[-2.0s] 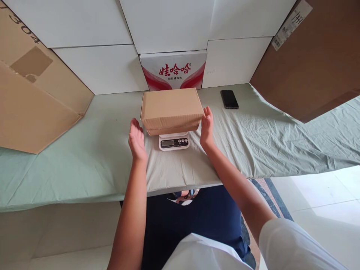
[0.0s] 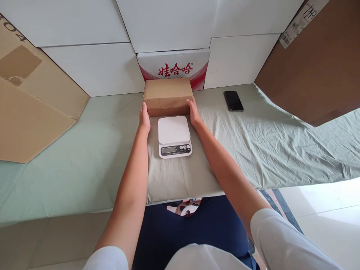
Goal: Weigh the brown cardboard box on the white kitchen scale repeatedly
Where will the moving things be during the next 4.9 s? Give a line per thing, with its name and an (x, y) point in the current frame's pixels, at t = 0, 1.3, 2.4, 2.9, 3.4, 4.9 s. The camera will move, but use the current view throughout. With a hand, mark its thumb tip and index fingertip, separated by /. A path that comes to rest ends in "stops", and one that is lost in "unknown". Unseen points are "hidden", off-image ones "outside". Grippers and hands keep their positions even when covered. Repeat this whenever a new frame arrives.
small brown cardboard box: (168, 97) (172, 116) stops
left hand: (140, 101)/(148, 98) (139, 138)/(147, 124) (115, 139)/(117, 122) (135, 135)/(136, 118) (129, 137)/(140, 119) (138, 140)/(138, 122)
right hand: (188, 99)/(185, 91) (197, 128)/(198, 110) (215, 119)/(218, 105) (207, 120)/(207, 111) (210, 118)/(207, 111) (208, 121)/(203, 112)

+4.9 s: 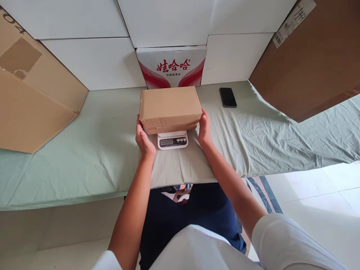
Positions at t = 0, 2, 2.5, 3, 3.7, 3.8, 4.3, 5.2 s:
small brown cardboard box: (170, 110) (170, 92) (170, 92) (168, 86) (171, 110) (171, 111) (170, 110) (167, 89)
left hand: (139, 132)/(139, 115) (131, 99)/(136, 95) (146, 98)/(151, 96) (143, 100)/(149, 96) (145, 132)/(149, 120) (145, 132)/(149, 119) (143, 132)/(143, 117) (140, 101)/(148, 97)
right hand: (203, 116)/(199, 107) (200, 91)/(200, 88) unknown

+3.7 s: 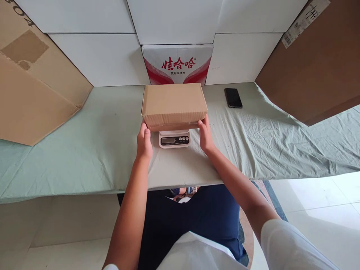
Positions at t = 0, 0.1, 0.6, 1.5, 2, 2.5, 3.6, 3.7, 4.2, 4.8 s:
small brown cardboard box: (174, 107) (174, 108) (174, 107) (171, 86) (172, 91) (172, 91) (175, 107) stops
left hand: (146, 128)/(152, 117) (147, 128)/(152, 116) (144, 128)/(145, 114) (144, 97)/(152, 95) (144, 93)/(152, 92) (137, 95)/(145, 93) (145, 133)/(151, 118) (145, 132)/(151, 118) (144, 130)/(150, 116) (139, 130)/(143, 113)
right hand: (200, 120)/(198, 107) (199, 121)/(197, 108) (202, 119)/(202, 106) (195, 91)/(199, 80) (191, 92)/(192, 86) (194, 94)/(189, 91) (196, 124)/(199, 108) (195, 125)/(198, 109) (195, 123)/(197, 109) (199, 122)/(202, 106)

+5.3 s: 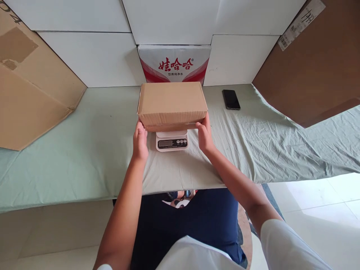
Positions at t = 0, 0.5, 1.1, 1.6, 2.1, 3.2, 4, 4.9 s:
small brown cardboard box: (172, 106) (170, 93) (171, 93) (173, 88) (173, 109) (172, 106) (173, 92) (168, 88)
left hand: (138, 129)/(147, 113) (144, 97)/(151, 95) (144, 99)/(152, 95) (143, 110)/(149, 100) (143, 132)/(149, 117) (142, 130)/(147, 113) (126, 97)/(136, 93) (139, 98)/(149, 95)
right hand: (196, 122)/(198, 104) (189, 97)/(192, 84) (192, 98)/(195, 90) (193, 108)/(197, 88) (193, 129)/(197, 107) (195, 122)/(195, 105) (196, 94)/(201, 89) (186, 99)/(189, 88)

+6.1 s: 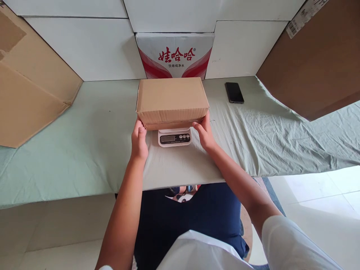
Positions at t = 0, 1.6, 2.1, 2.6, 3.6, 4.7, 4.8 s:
small brown cardboard box: (172, 103) (171, 86) (170, 87) (170, 86) (173, 102) (172, 90) (169, 76)
left hand: (139, 127)/(148, 112) (146, 92)/(151, 90) (132, 92)/(135, 89) (144, 92)/(150, 87) (139, 125)/(149, 112) (134, 111)/(142, 94) (133, 95)/(143, 84)
right hand: (193, 122)/(198, 103) (190, 91)/(190, 80) (198, 90)/(198, 84) (189, 91)/(189, 85) (197, 119)/(197, 104) (199, 103)/(200, 86) (198, 90)/(199, 74)

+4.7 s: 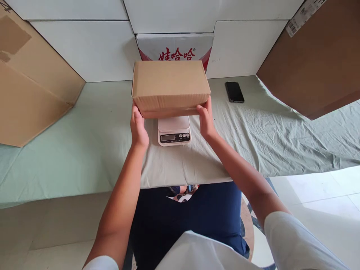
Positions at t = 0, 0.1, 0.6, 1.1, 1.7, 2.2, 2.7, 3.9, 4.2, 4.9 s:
small brown cardboard box: (171, 89) (168, 75) (171, 85) (172, 84) (168, 76) (170, 101) (171, 101) (171, 75) (172, 85) (170, 85)
left hand: (134, 110)/(142, 94) (132, 95)/(143, 84) (144, 88)/(152, 87) (126, 91)/(135, 87) (134, 92)/(145, 84) (136, 123)/(143, 108) (139, 123)/(144, 109) (140, 89)/(148, 85) (146, 92)/(154, 89) (144, 92)/(152, 89)
right hand: (198, 102)/(199, 85) (197, 89)/(198, 74) (192, 86)/(192, 81) (198, 86)/(199, 82) (194, 87)/(193, 76) (196, 112)/(196, 97) (196, 114)/(197, 99) (196, 84)/(197, 70) (192, 88)/(191, 81) (190, 89)/(189, 83)

